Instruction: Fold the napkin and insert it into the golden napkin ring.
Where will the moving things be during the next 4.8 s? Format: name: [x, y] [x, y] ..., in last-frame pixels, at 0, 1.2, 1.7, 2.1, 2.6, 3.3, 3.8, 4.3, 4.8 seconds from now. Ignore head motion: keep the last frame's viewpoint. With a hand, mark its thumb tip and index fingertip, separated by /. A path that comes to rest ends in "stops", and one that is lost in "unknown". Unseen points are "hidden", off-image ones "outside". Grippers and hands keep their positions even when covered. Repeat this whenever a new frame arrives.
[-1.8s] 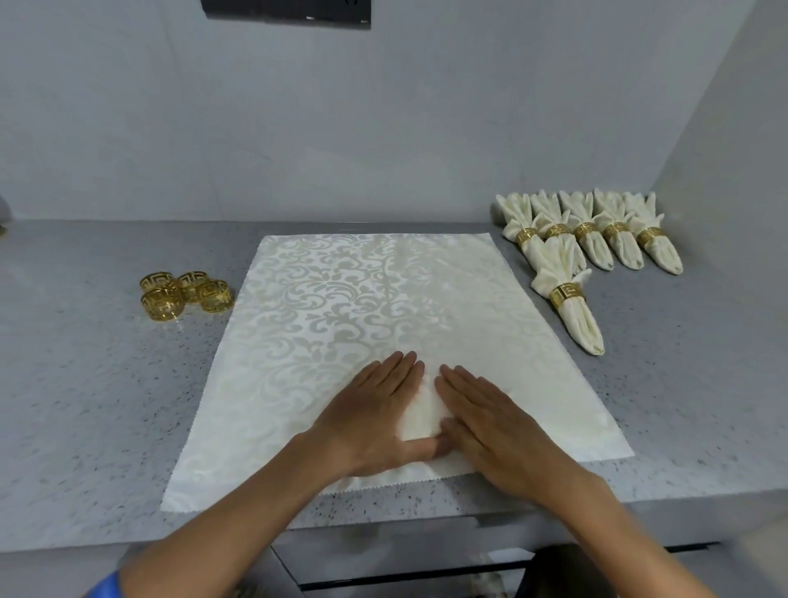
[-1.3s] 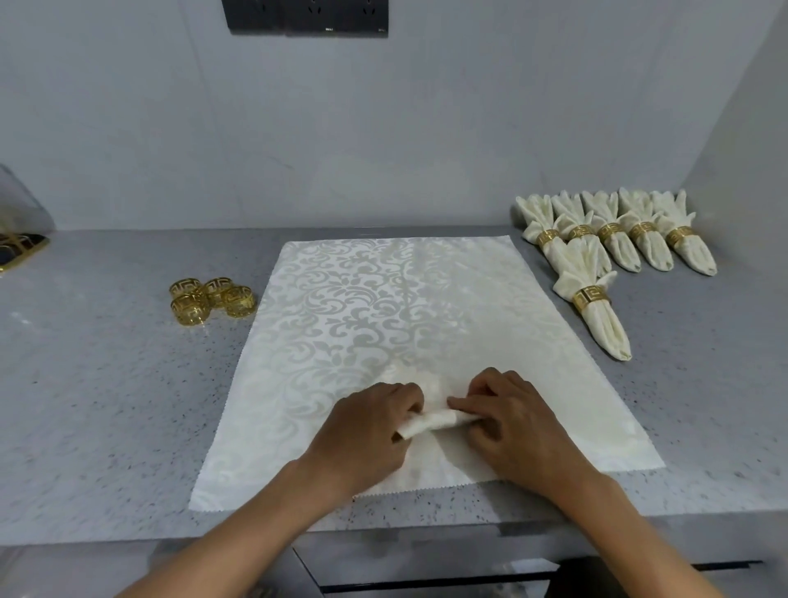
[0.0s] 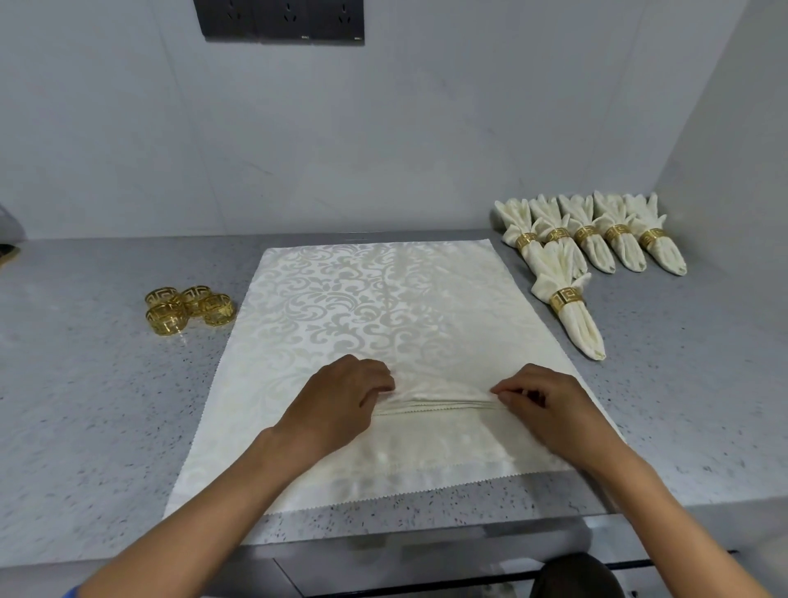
cream damask napkin: [433, 395] [410, 395] [381, 400] [381, 392] [418, 392] [409, 400] [428, 394] [431, 391] [424, 387]
golden napkin ring: [218, 309] [218, 309] [218, 309] [217, 311] [402, 354] [403, 378] [542, 366] [472, 390] [442, 393]
left hand: [376, 385]/[390, 392] [384, 398]/[403, 376] [291, 336]/[294, 321] [210, 313]/[219, 323] [387, 390]/[397, 382] [402, 407]/[399, 387] [408, 394]/[410, 378] [386, 434]/[394, 410] [419, 376]/[418, 373]
right hand: [500, 395]/[489, 396] [409, 411]/[411, 357] [387, 435]/[386, 392] [381, 436]/[386, 391] [392, 416]/[390, 370] [414, 398]/[398, 356] [538, 391]/[530, 345] [469, 409]/[465, 375] [452, 410]/[443, 373]

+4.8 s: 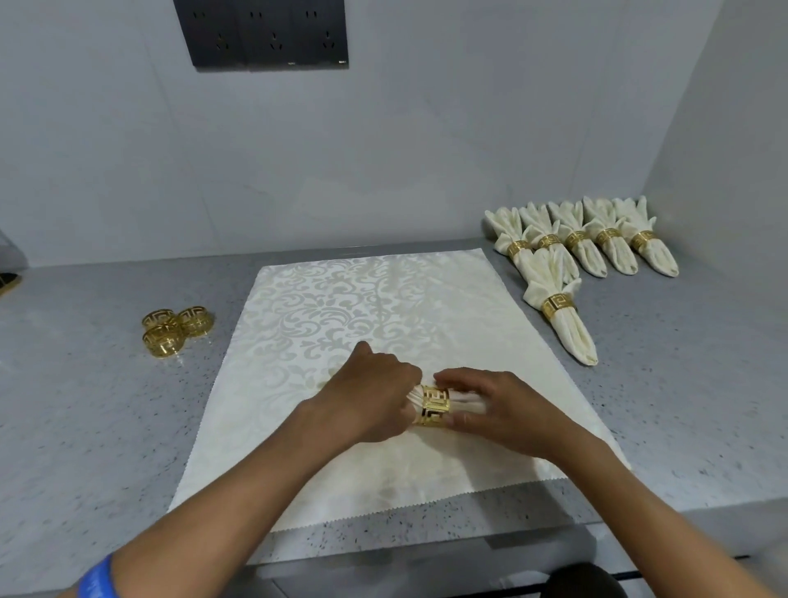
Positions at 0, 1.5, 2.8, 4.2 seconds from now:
cream damask napkin: [415, 399] [442, 415] [402, 409] [413, 401]
golden napkin ring: [433, 404] [424, 410] [407, 391] [413, 394]
left hand: [409, 388]/[409, 385] [394, 400]/[425, 386] [399, 409]/[394, 383] [370, 349]/[373, 332]
right hand: [444, 421]/[434, 384] [469, 423]/[468, 434] [419, 406]/[422, 379] [435, 326]/[434, 328]

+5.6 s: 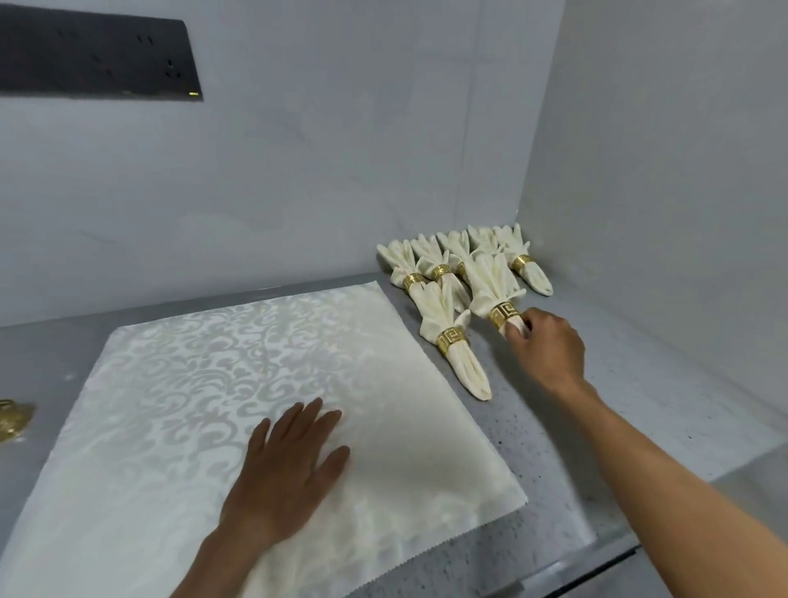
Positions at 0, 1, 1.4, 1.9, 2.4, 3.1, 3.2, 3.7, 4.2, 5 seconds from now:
cream damask napkin: [502, 306] [480, 334] stops
golden napkin ring: [504, 316] [484, 327] stops
cream damask napkin: [265, 401] [266, 429] [263, 424] [260, 415] [242, 473] [213, 268] [222, 307] [254, 556] [259, 562] [256, 555]
left hand: [338, 451]/[338, 403] [252, 597]/[254, 551] [215, 558]/[231, 544] [121, 579]/[175, 512] outside outside outside outside outside outside
right hand: [514, 321]/[523, 334] [342, 565]/[341, 528] [340, 554]/[340, 521] [399, 505]/[372, 490] [460, 493]/[454, 510] [471, 278]/[437, 244] [472, 348]/[432, 320] [506, 553]/[510, 556] [410, 424]/[429, 429] [402, 400]/[420, 398]

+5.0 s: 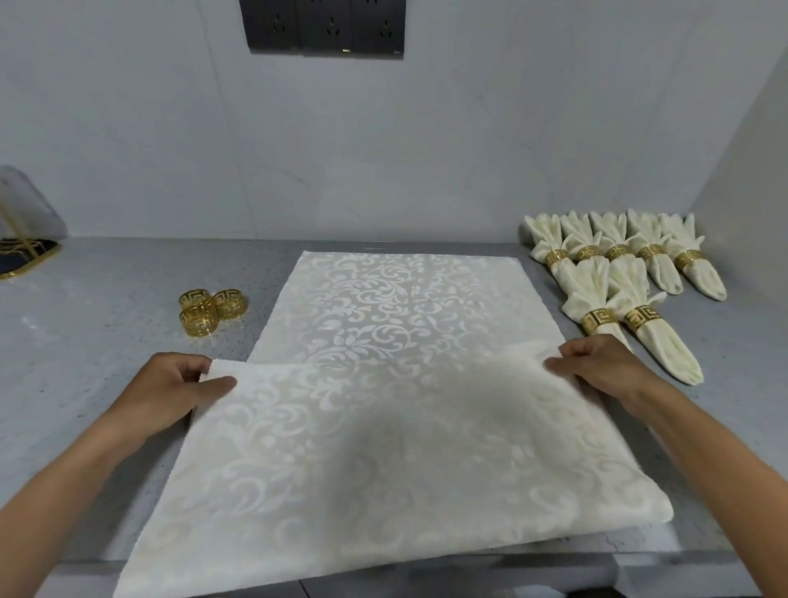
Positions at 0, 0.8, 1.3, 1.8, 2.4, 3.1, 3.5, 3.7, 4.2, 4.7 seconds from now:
cream damask napkin: [394, 456] [418, 426] [431, 420] [426, 422] [414, 433] [425, 426] [427, 430] [429, 423] [433, 436] [424, 440]
left hand: [238, 382]/[216, 394] [266, 351]/[264, 328] [259, 345]/[265, 338] [265, 343]/[267, 354] [291, 493]/[285, 423] [270, 381]/[277, 342] [268, 355]/[270, 346] [295, 351]/[279, 367] [295, 530]/[302, 493] [198, 553]/[211, 520]
right hand: [546, 365]/[566, 367] [568, 342]/[581, 341] [561, 352]/[583, 368] [560, 346]/[585, 368] [542, 470]/[550, 416] [341, 490]/[353, 458] [344, 462]/[328, 432] [379, 417]/[365, 417] [417, 449]/[404, 432] [403, 466]/[395, 466]

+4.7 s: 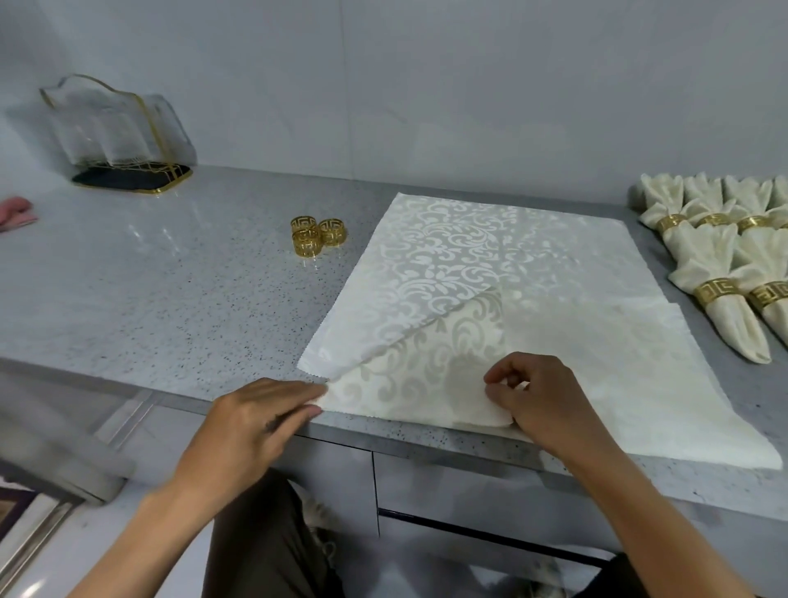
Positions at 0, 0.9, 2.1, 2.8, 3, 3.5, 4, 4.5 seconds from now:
cream damask napkin: [517, 364] [526, 367] [519, 371] [526, 364] [517, 367] [514, 368] [500, 370] [509, 361]
left hand: [318, 412]/[324, 394] [439, 365]/[441, 324] [436, 367]/[440, 334] [460, 375]/[460, 360] [494, 405]/[491, 400] [536, 437]/[536, 402] [532, 437]/[528, 437] [539, 434]/[537, 438]
right hand: [489, 387]/[483, 384] [480, 385]/[487, 393] [659, 321]/[654, 308] [675, 321]/[697, 283] [645, 357]/[641, 332] [578, 438]/[556, 418] [504, 323]/[509, 295] [654, 364]/[662, 373]

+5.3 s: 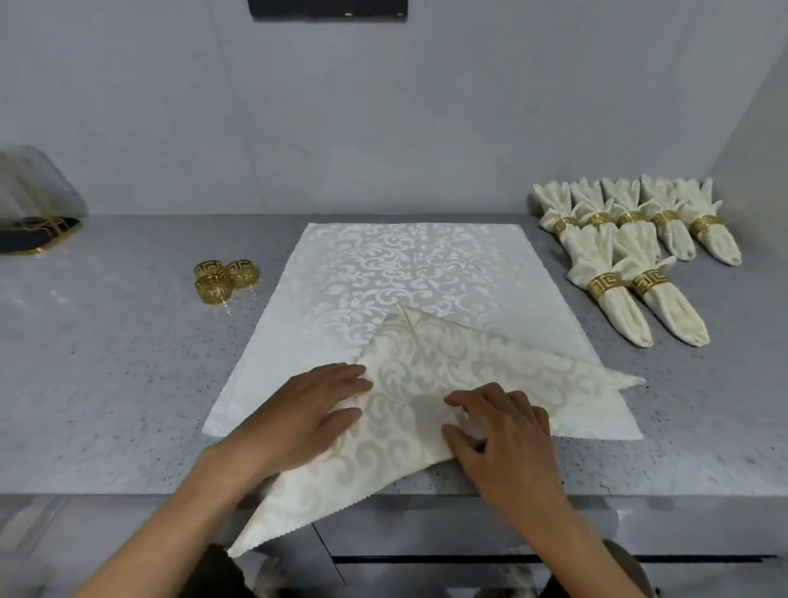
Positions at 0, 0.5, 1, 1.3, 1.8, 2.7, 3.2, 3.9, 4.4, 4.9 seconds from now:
cream damask napkin: [419, 388] [421, 387] [443, 370] [443, 370] [451, 368] [438, 377] [440, 380] [426, 359] [416, 364] [414, 369]
left hand: [364, 410]/[373, 379] [302, 420]/[342, 412] [358, 365]/[338, 391] [360, 356]/[354, 369] [390, 347]/[408, 312] [357, 337]/[356, 324] [437, 419]/[429, 411] [446, 423]/[417, 448] [429, 425]/[420, 438] [370, 355]/[375, 346]
right hand: [450, 425]/[450, 404] [451, 424]/[453, 434] [442, 420]/[458, 443] [442, 420]/[445, 418] [444, 419]/[440, 420] [400, 441]/[413, 452] [541, 410]/[561, 397] [468, 319]/[486, 334] [439, 317]/[427, 310] [474, 336]/[467, 316]

